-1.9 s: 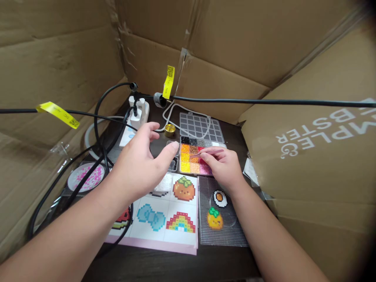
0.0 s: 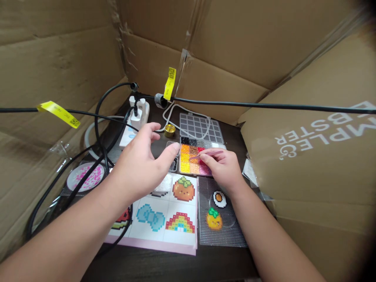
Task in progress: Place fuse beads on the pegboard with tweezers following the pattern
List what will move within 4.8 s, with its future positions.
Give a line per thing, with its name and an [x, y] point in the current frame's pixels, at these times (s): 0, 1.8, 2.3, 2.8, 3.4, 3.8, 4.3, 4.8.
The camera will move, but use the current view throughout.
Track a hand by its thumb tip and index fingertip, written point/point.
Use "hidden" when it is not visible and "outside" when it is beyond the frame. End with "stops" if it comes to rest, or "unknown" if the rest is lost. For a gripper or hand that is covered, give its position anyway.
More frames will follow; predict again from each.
pink metal tweezers: [206, 154] [255, 238] [254, 238] [253, 237] [252, 237] [253, 238] [265, 247] [259, 217]
left hand: [178, 142]/[160, 127] [183, 149]/[167, 125] [183, 151]/[167, 126] [182, 152]/[166, 126] [182, 152]/[166, 126] [181, 151]/[166, 126] [214, 180]/[210, 184] [215, 187]/[219, 197]
right hand: [200, 154]/[198, 158] [248, 233]/[243, 237] [245, 232]/[238, 234] [243, 231]/[237, 232] [243, 232]/[237, 232] [243, 232]/[238, 234] [257, 239]/[254, 240] [245, 209]/[252, 210]

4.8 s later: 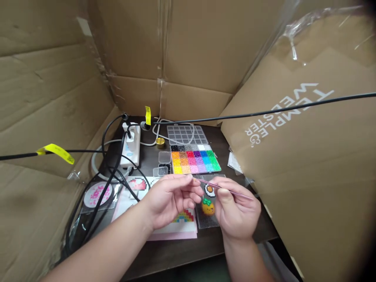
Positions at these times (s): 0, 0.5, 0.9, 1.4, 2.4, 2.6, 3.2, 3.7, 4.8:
pink metal tweezers: [225, 190] [220, 189] [220, 188] [220, 188] [221, 189] [221, 188] [222, 189] [249, 205] [237, 213]
orange fuse bead: hidden [193, 178] [194, 177] [194, 178] [194, 179] [194, 179] [195, 179] [222, 193] [215, 210]
left hand: [194, 177]/[199, 184] [194, 179]/[197, 183] [194, 179]/[196, 182] [194, 180]/[197, 182] [196, 180]/[197, 183] [195, 180]/[198, 184] [193, 180]/[198, 184] [189, 174]/[189, 179] [187, 171]/[186, 175]
right hand: [218, 188]/[219, 186] [214, 188]/[215, 185] [216, 188]/[217, 185] [215, 187]/[213, 185] [216, 187]/[213, 185] [215, 187]/[215, 185] [216, 188]/[215, 185] [244, 202]/[244, 201] [230, 210]/[225, 210]

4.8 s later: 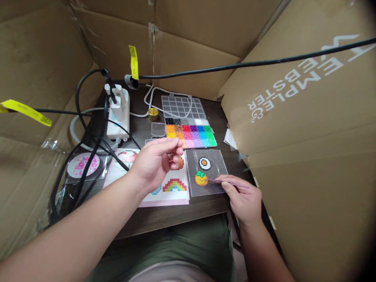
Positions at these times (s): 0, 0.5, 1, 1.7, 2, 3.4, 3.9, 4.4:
pink metal tweezers: [229, 183] [243, 179] [192, 121] [186, 130] [186, 130] [202, 116] [230, 174] [230, 185]
orange fuse bead: hidden hidden hidden hidden hidden [179, 119] [204, 171] [208, 180]
left hand: [182, 141]/[181, 146] [170, 134]/[169, 142] [143, 121]/[139, 136] [141, 124]/[139, 136] [141, 126]/[139, 137] [138, 124]/[135, 135] [130, 119]/[128, 134] [134, 120]/[130, 134]
right hand: [222, 181]/[218, 181] [234, 175]/[232, 171] [186, 121]/[182, 124] [181, 130]/[177, 133] [181, 130]/[177, 132] [197, 114]/[192, 117] [228, 172]/[222, 173] [226, 183]/[220, 182]

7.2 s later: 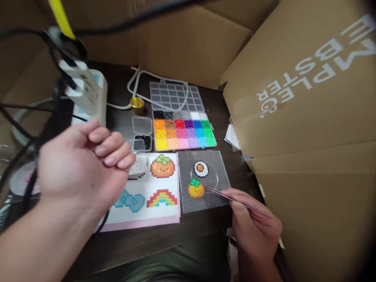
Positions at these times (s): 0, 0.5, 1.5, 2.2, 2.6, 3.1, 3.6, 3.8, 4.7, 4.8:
pink metal tweezers: [238, 202] [230, 125] [181, 125] [179, 126] [178, 125] [178, 125] [186, 119] [202, 113] [232, 195] [231, 195]
orange fuse bead: hidden hidden hidden hidden hidden hidden [163, 123] [170, 116] [203, 194] [204, 193]
left hand: [105, 127]/[89, 144] [94, 115]/[72, 150] [105, 118]/[82, 149] [107, 118]/[83, 148] [108, 119]/[84, 149] [107, 119]/[84, 150] [108, 119]/[84, 148] [107, 119]/[83, 148] [113, 121]/[85, 150] [112, 120]/[84, 150]
right hand: [233, 199]/[230, 198] [217, 124]/[210, 123] [173, 126]/[169, 128] [170, 125]/[167, 129] [169, 125]/[167, 129] [170, 125]/[168, 129] [177, 120]/[174, 122] [193, 113]/[188, 114] [225, 193]/[220, 196] [224, 193]/[219, 195]

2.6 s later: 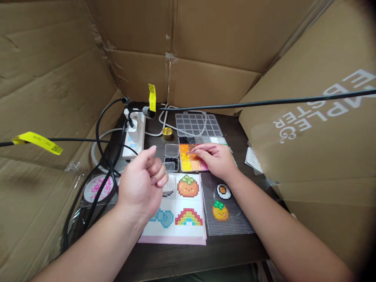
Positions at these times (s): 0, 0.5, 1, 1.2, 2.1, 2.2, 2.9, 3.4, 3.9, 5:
pink metal tweezers: [201, 150] [202, 150] [209, 146] [225, 144] [259, 221] stops
orange fuse bead: hidden hidden [191, 149] [200, 146] [229, 216] [229, 216] [229, 216] [227, 226] stops
left hand: [157, 148]/[141, 170] [156, 148]/[142, 170] [157, 148]/[142, 169] [156, 148]/[142, 169] [160, 150]/[142, 170] [160, 150]/[142, 170] [163, 151]/[143, 171] [188, 161]/[188, 182] [233, 202]/[232, 210] [227, 195]/[228, 208]
right hand: [195, 150]/[192, 152] [195, 150]/[193, 153] [202, 146]/[199, 148] [218, 144]/[214, 144] [251, 218]/[246, 220] [250, 218]/[245, 220] [249, 217]/[242, 219] [249, 218]/[243, 220] [249, 218]/[243, 220] [248, 218]/[246, 221]

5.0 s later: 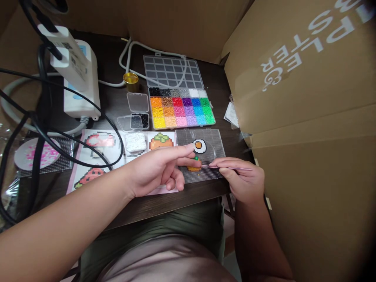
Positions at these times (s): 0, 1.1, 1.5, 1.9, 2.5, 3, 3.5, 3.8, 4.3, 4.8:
orange fuse bead: [198, 175] [198, 175] [198, 175] [198, 175] [198, 175] [198, 174] [201, 168] stops
left hand: [197, 144]/[199, 159] [194, 137]/[196, 151] stops

